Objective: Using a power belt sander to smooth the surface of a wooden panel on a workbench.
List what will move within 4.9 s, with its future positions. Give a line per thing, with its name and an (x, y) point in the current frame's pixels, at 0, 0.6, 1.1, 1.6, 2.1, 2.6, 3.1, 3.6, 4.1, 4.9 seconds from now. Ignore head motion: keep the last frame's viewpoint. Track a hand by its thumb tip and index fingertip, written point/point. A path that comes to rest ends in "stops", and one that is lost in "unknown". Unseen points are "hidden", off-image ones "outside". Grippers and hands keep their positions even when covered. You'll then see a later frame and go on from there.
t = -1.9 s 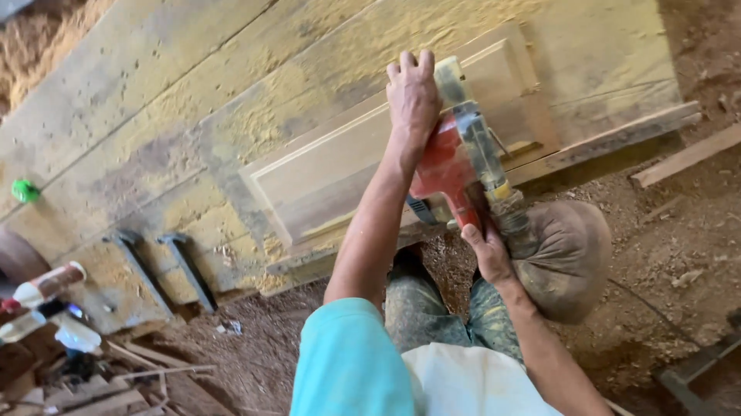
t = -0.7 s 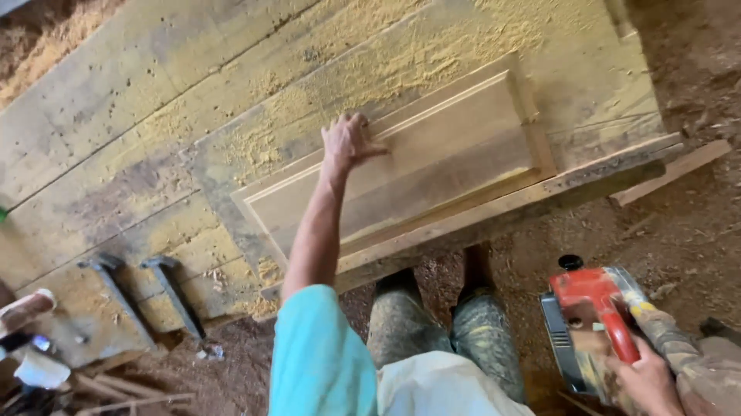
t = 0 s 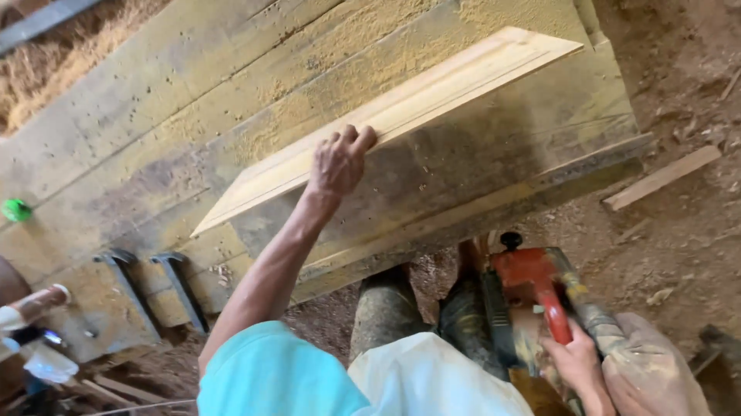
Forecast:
red belt sander with dust bag: (542, 300) (533, 317) (481, 311) (381, 270) (364, 226) (459, 176) (529, 137) (433, 160) (316, 223) (308, 240)
wooden raised panel: (376, 121) (397, 150) (422, 159) stops
left hand: (370, 144)/(370, 140) (388, 130)/(367, 102) (428, 210)/(414, 186) (326, 226)/(308, 209) (311, 181)/(308, 170) (416, 109)/(423, 95) (497, 50)/(503, 50) unknown
right hand: (541, 340)/(551, 327) (545, 365)/(558, 336) (524, 378)/(516, 336) (423, 323)/(424, 294) (394, 268)/(396, 251) (485, 233)/(476, 209) (543, 196)/(520, 189) (444, 217)/(439, 195) (340, 270)/(334, 250) (320, 271)/(329, 259)

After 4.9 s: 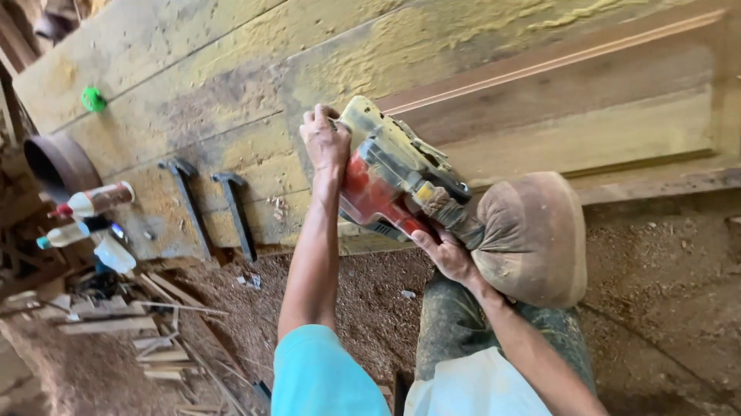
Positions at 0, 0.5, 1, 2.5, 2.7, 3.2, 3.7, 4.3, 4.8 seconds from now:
red belt sander with dust bag: (388, 185) (567, 128) (726, 88) (331, 171) (345, 149) (526, 94) (727, 74) (515, 138) (351, 208)
left hand: (336, 126)/(334, 117) (509, 33)/(527, 10) outside (287, 118)/(284, 107) (299, 97)/(296, 82) outside outside (481, 35)/(496, 22) (310, 159)/(308, 149)
right hand: (405, 223)/(410, 211) (599, 206)/(574, 181) (733, 176)/(693, 153) (337, 203)/(346, 193) (359, 195)/(361, 175) (547, 163)/(526, 153) (727, 160)/(676, 161) (522, 210)/(524, 178) (366, 254)/(377, 240)

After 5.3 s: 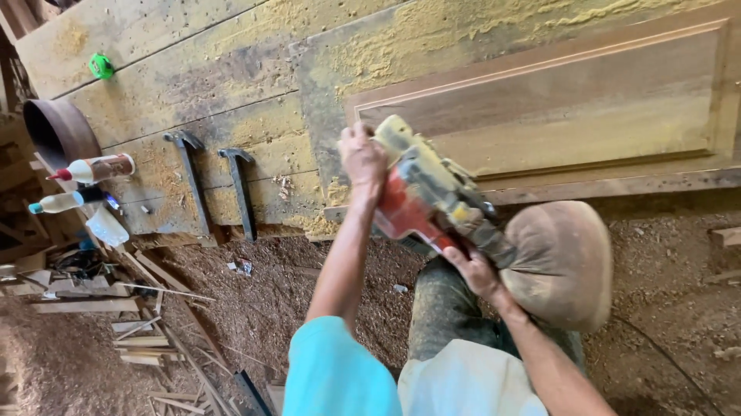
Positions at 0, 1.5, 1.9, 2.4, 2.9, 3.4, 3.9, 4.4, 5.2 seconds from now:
red belt sander with dust bag: (419, 202) (552, 149) (427, 172) (349, 166) (407, 131) (563, 105) (692, 101) (638, 109) (368, 166)
left hand: (373, 144)/(372, 136) (529, 46)/(545, 34) (385, 106)/(389, 94) (298, 120)/(305, 104) (355, 66)/(360, 28) (512, 3)/outside outside outside (320, 115)/(329, 81)
right hand: (438, 243)/(442, 235) (555, 218)/(550, 191) (446, 232)/(445, 212) (372, 210)/(373, 188) (436, 181)/(427, 164) (590, 167)/(569, 147) (705, 174)/(663, 170) (631, 182)/(604, 169) (390, 221)/(385, 204)

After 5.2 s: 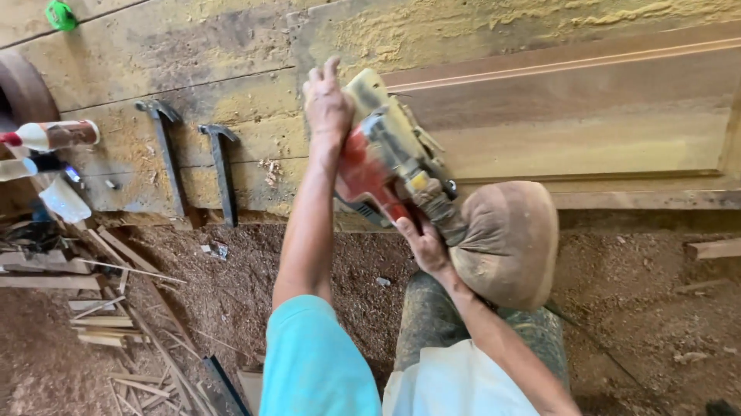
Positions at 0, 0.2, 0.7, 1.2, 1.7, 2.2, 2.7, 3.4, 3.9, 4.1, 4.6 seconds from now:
red belt sander with dust bag: (380, 159) (354, 181) (480, 156) (656, 162) (489, 161) (344, 149) (455, 120) outside (718, 100) (629, 108) (419, 140)
left hand: (329, 99)/(342, 62) (310, 121)/(305, 89) (434, 70)/(436, 48) (651, 23)/(654, 16) (454, 62)/(455, 52) (297, 89)/(296, 72) (413, 26)/(427, 0) outside outside outside (373, 60)/(381, 36)
right hand: (404, 222)/(397, 202) (370, 229)/(374, 218) (504, 219)/(492, 204) (670, 228)/(629, 227) (514, 220)/(498, 226) (356, 188)/(362, 176) (477, 181)/(463, 161) outside/(713, 186) (722, 179)/(719, 144) (642, 185)/(631, 151) (439, 196)/(432, 180)

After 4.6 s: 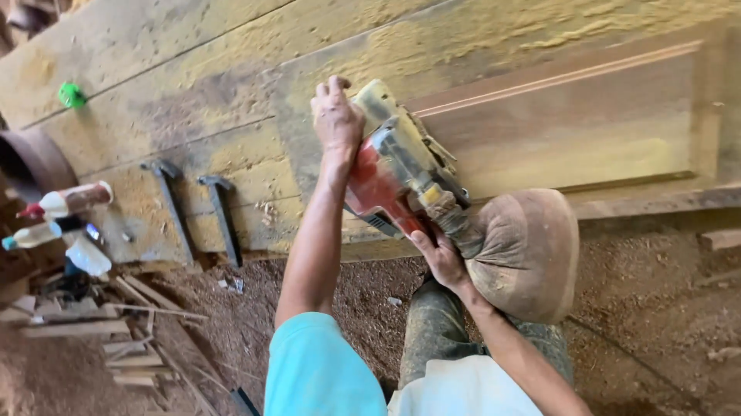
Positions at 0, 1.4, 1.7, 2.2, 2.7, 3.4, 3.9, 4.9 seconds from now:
red belt sander with dust bag: (391, 179) (681, 94) (732, 132) (565, 155) (364, 202) (416, 222) (635, 199) (457, 172)
left hand: (342, 110)/(347, 89) (472, 314)/(446, 296) (460, 312)/(436, 292) (449, 293)/(424, 261) (404, 207)/(350, 172) (460, 231)/(402, 195) (720, 244)/(681, 160) (507, 193)/(451, 140)
right hand: (412, 233)/(407, 216) (704, 175)/(656, 177) (740, 219)/(686, 207) (577, 228)/(543, 238) (387, 254)/(390, 257) (445, 277)/(440, 280) (630, 266)/(604, 272) (482, 234)/(475, 245)

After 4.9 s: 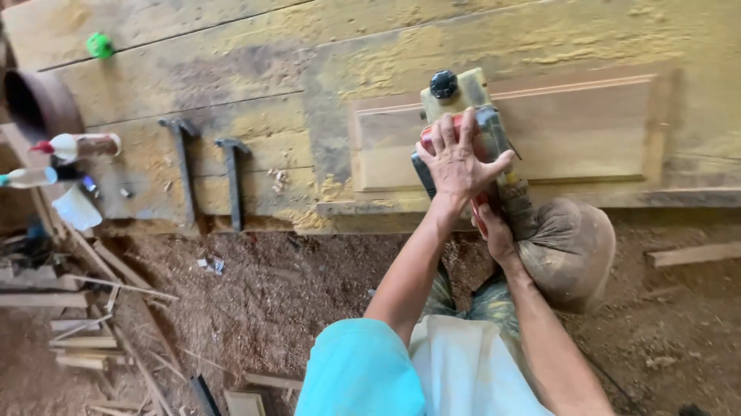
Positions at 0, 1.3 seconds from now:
red belt sander with dust bag: (465, 144) (521, 102)
left hand: (507, 159)/(467, 112) (572, 105)/(538, 47)
right hand: (479, 202)/(471, 215) (530, 158)/(513, 175)

